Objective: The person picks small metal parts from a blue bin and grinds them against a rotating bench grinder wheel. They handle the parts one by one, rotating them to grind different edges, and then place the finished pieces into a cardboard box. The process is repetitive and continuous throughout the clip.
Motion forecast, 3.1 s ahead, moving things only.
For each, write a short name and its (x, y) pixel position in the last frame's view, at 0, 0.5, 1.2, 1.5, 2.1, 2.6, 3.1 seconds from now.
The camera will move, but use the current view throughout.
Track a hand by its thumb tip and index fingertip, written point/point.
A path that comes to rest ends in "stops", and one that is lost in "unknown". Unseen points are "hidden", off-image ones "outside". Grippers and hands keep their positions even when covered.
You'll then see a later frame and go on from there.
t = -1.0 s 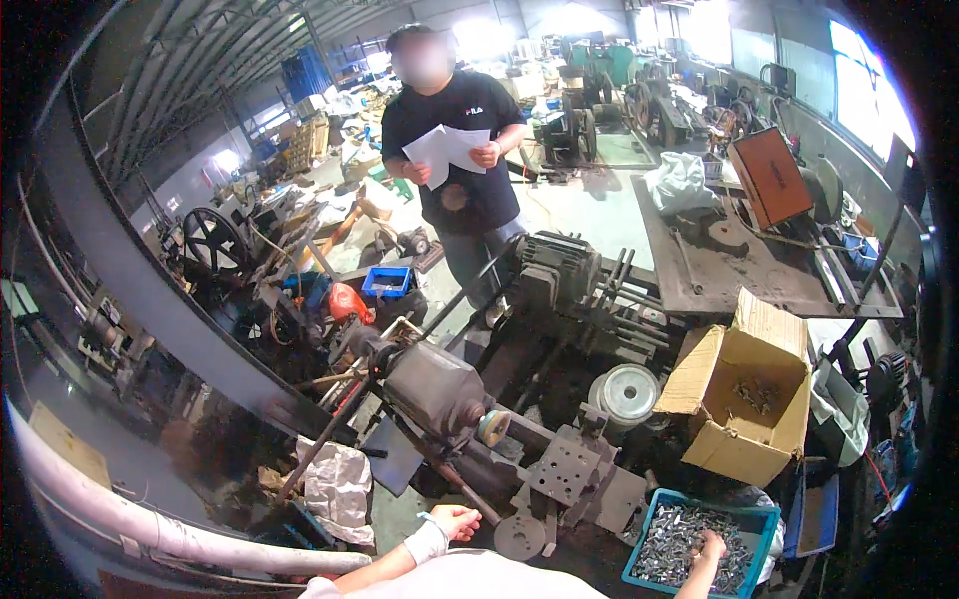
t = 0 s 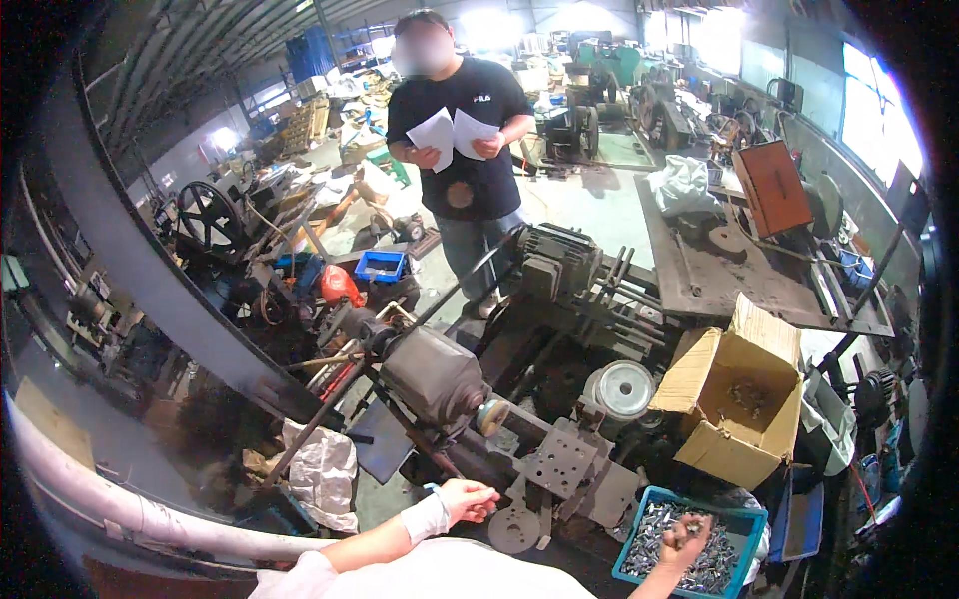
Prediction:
handful of small metal parts: (688, 529) (606, 523) (467, 491) (460, 485) (462, 486) (446, 483) (441, 479)
left hand: (492, 492)/(496, 499) (507, 462)/(527, 480) (478, 470)/(485, 476) (468, 458)/(471, 475) (461, 466)/(467, 475) (455, 463)/(465, 472) (456, 460)/(462, 469)
right hand: (710, 519)/(701, 520) (494, 481)/(501, 477) (481, 467)/(481, 466) (501, 466)/(498, 467) stops

